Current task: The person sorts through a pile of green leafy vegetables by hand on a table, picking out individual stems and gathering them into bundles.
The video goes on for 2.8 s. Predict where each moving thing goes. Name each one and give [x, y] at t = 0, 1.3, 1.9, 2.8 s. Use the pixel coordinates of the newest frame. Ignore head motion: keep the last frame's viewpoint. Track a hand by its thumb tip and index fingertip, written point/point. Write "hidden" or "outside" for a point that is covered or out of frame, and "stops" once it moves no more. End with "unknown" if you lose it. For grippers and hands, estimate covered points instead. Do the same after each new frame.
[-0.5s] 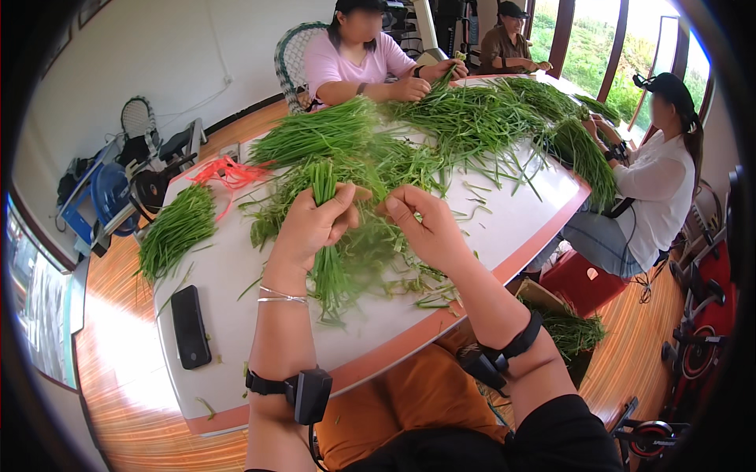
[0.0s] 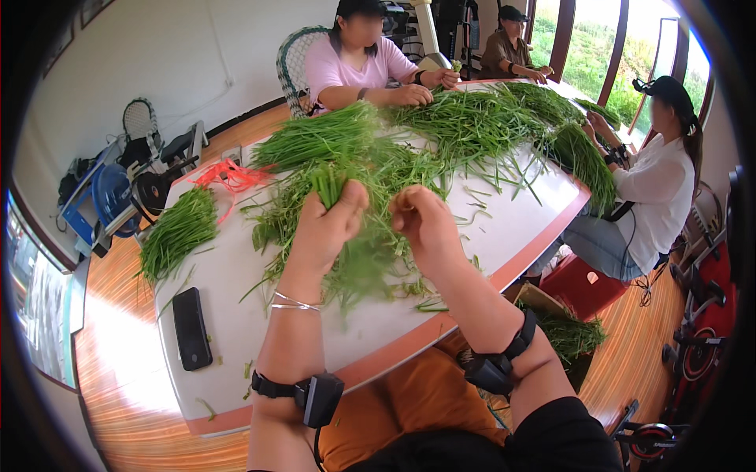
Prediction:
bunch of green chive stems: [330, 203] [238, 182] [334, 193] [288, 181]
left hand: [357, 182]/[361, 204] [251, 159]/[268, 164] [373, 195]/[361, 196] [317, 165]/[316, 176]
right hand: [407, 194]/[396, 200] [387, 250]/[390, 243] [390, 220]/[385, 219] [409, 220]/[400, 212]

